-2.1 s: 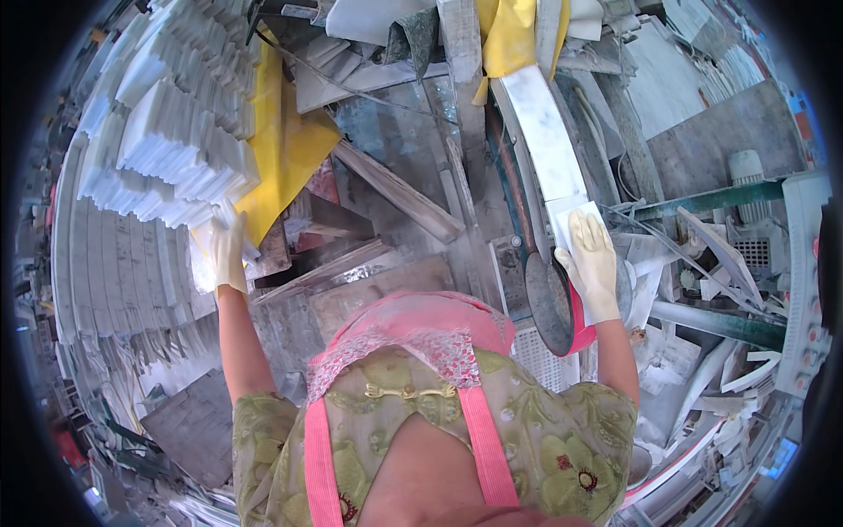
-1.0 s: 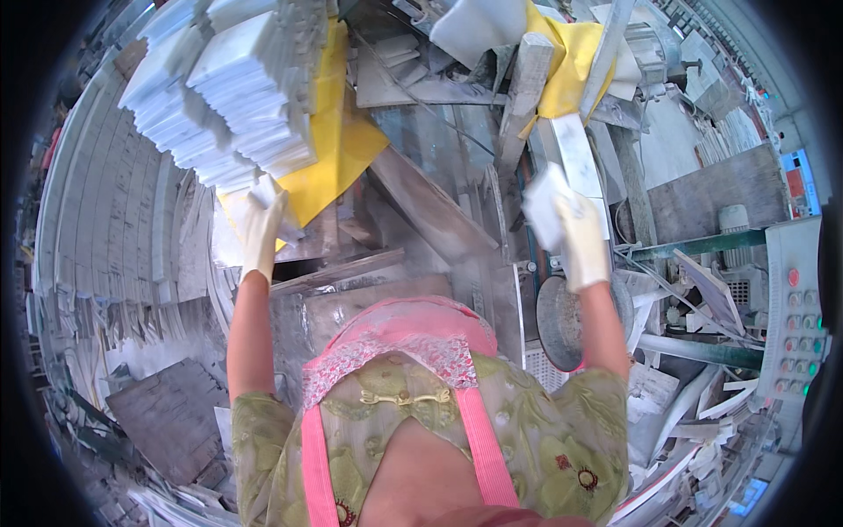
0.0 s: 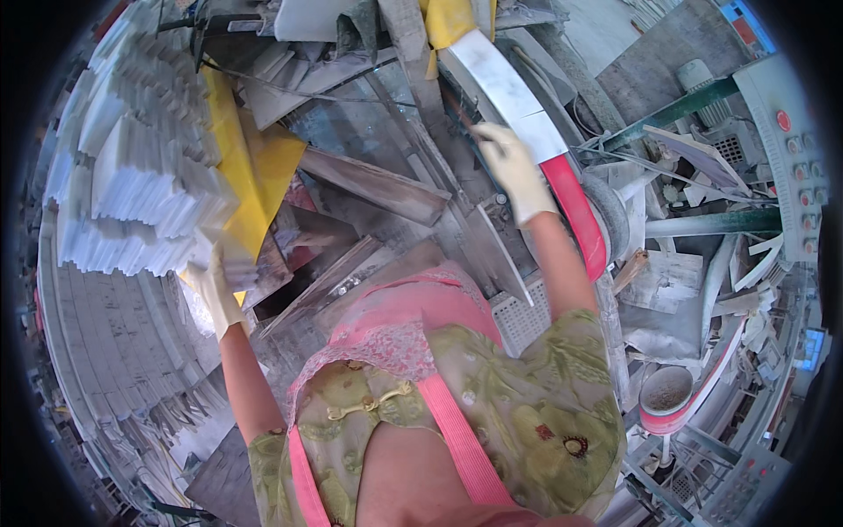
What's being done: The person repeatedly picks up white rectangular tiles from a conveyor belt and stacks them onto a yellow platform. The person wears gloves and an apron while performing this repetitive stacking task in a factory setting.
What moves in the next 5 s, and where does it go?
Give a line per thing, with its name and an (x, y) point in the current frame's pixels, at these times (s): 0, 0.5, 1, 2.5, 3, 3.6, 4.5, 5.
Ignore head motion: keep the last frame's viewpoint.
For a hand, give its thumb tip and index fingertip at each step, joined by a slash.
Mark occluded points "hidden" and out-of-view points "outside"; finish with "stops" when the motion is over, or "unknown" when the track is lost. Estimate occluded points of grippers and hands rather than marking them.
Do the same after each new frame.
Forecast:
white marble tile: (537, 137) (537, 140) (528, 119) (217, 240) hidden hidden hidden hidden
small stack of white tiles: (217, 260) (217, 260) (217, 260) (217, 260) (217, 260) (219, 264) (214, 275) (224, 325)
left hand: (216, 242)/(194, 246) (211, 245)/(191, 255) (214, 249)/(195, 252) (238, 234)/(205, 250) (225, 241)/(197, 250) (225, 248)/(223, 287) (221, 266)/(223, 271) (216, 338)/(225, 321)
right hand: (481, 149)/(474, 133) (529, 154)/(533, 122) (518, 142)/(517, 104) (230, 238)/(235, 229) (447, 112)/(449, 104) (488, 116)/(505, 92) (495, 118)/(511, 96) (377, 118)/(375, 98)

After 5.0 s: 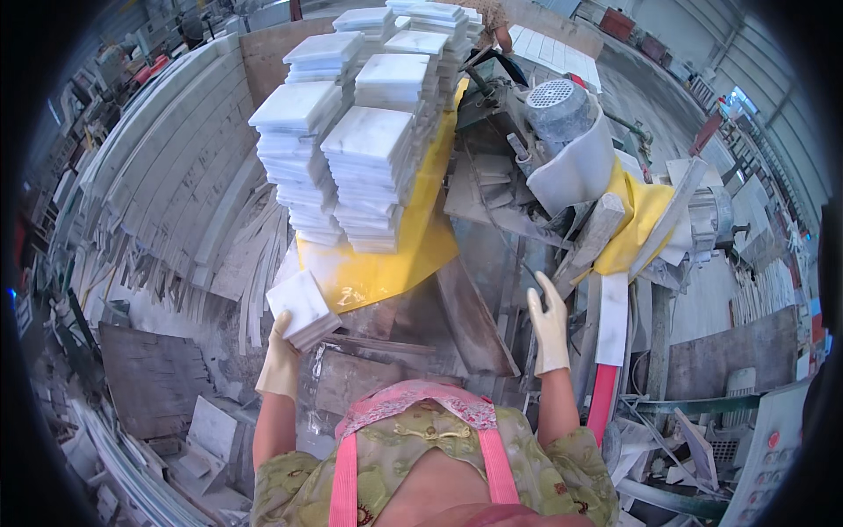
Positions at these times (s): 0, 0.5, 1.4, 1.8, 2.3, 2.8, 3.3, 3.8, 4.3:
small stack of white tiles: (303, 310) (287, 264) (521, 152) (538, 95) (501, 12) (490, 0) outside outside outside
left hand: (285, 308)/(297, 302) (253, 281)/(269, 267) (464, 142)/(466, 146) (498, 68)/(500, 86) outside outside outside outside outside/(389, 2)
right hand: (530, 292)/(538, 276) (422, 283)/(417, 265) (565, 286)/(559, 272) (574, 280)/(566, 268) (525, 173)/(523, 152) (474, 135)/(478, 142) (469, 139)/(478, 151) stops

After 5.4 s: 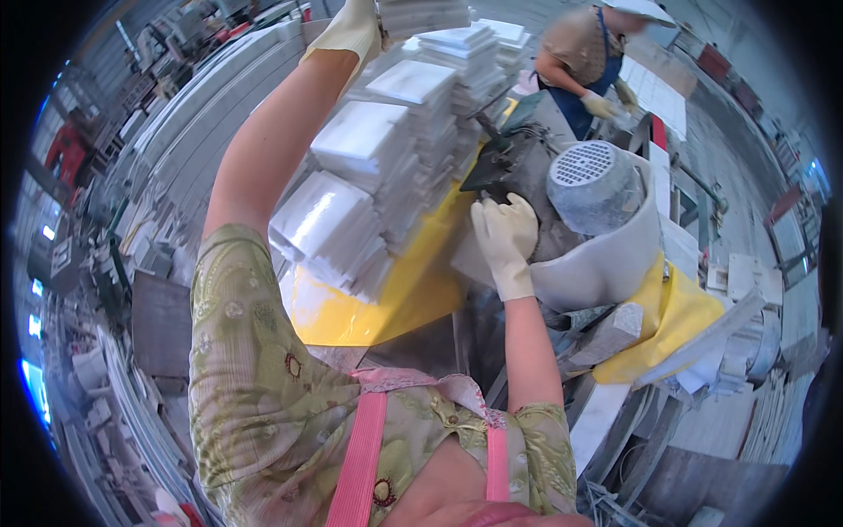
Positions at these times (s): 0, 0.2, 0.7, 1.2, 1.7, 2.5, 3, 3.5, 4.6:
small stack of white tiles: (421, 13) (368, 14) (399, 0) (545, 31) (571, 62) (567, 93) (622, 115) hidden hidden
left hand: outside outside outside outside/(543, 16) (562, 36)/(568, 46) (569, 75)/(567, 83) outside/(607, 9) (328, 345)/(346, 318) (373, 329)/(382, 315)
right hand: (476, 205)/(487, 220) (476, 204)/(488, 220) (477, 206)/(488, 222) (472, 208)/(484, 222) (472, 210)/(481, 225) (478, 208)/(476, 211) (477, 201)/(484, 217) (453, 266)/(464, 247) outside

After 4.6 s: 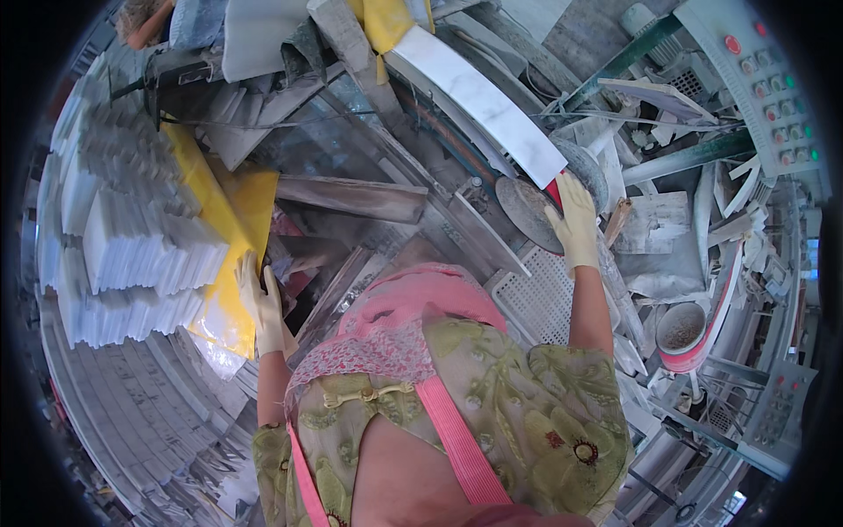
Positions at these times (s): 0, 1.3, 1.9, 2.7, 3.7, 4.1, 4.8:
white marble tile: (541, 163) (511, 135) (363, 170) (248, 320) hidden hidden hidden
white marble tile: (510, 128) (510, 128) (510, 128) (510, 128) (510, 128) (461, 80) (314, 171)
left hand: (264, 268)/(251, 253) (268, 261)/(254, 254) (269, 260)/(258, 254) (233, 304)/(234, 311) (231, 302)/(224, 312) (231, 305)/(229, 309) (232, 291)/(237, 288)
right hand: (552, 206)/(563, 173) (507, 155)/(506, 114) (373, 164)/(374, 155) (286, 323)/(280, 304) (492, 109)/(484, 83) (472, 101)/(457, 73) (309, 166)/(295, 151)

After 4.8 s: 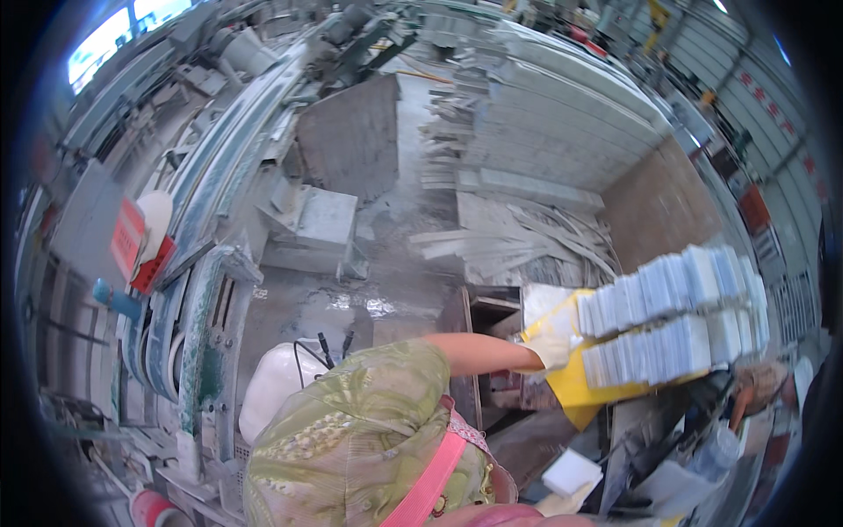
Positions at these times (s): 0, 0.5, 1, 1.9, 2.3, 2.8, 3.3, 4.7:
white marble tile: (572, 474) (580, 355) hidden hidden hidden hidden hidden hidden
left hand: (562, 354)/(558, 355) (581, 355)/(569, 350) (565, 366)/(565, 354) (561, 366)/(558, 357) (565, 360)/(564, 349) (572, 356)/(563, 339) stops
right hand: (577, 474)/(591, 469) (568, 354)/(577, 352) (557, 414)/(568, 409) outside outside outside outside outside

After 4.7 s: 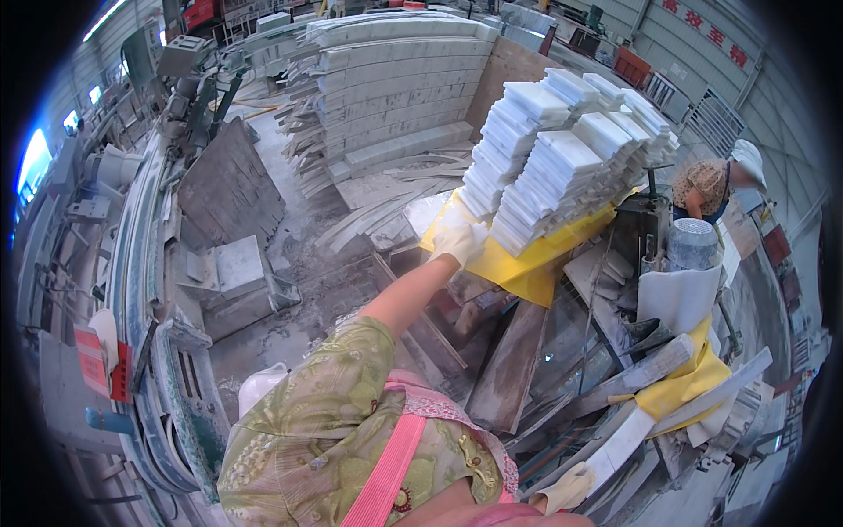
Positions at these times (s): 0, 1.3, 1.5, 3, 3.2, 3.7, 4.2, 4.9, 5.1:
white marble tile: (594, 472) (594, 472) (594, 472) (594, 472) (594, 472) (605, 485) (622, 454) (610, 419) (573, 329)
left hand: (479, 236)/(474, 233) (482, 233)/(471, 235) (482, 229)/(470, 235) (474, 239)/(465, 232) (476, 240)/(466, 235) (478, 241)/(466, 233) (472, 238)/(456, 227) (477, 255)/(455, 239) (483, 259)/(461, 242)
right hand: (583, 464)/(591, 472) (582, 473)/(573, 479) (582, 475)/(574, 480) (566, 484)/(564, 487) (552, 496)/(563, 492) (553, 487)/(582, 481) (568, 479)/(601, 466) (601, 474)/(612, 479) (609, 410)/(597, 416)

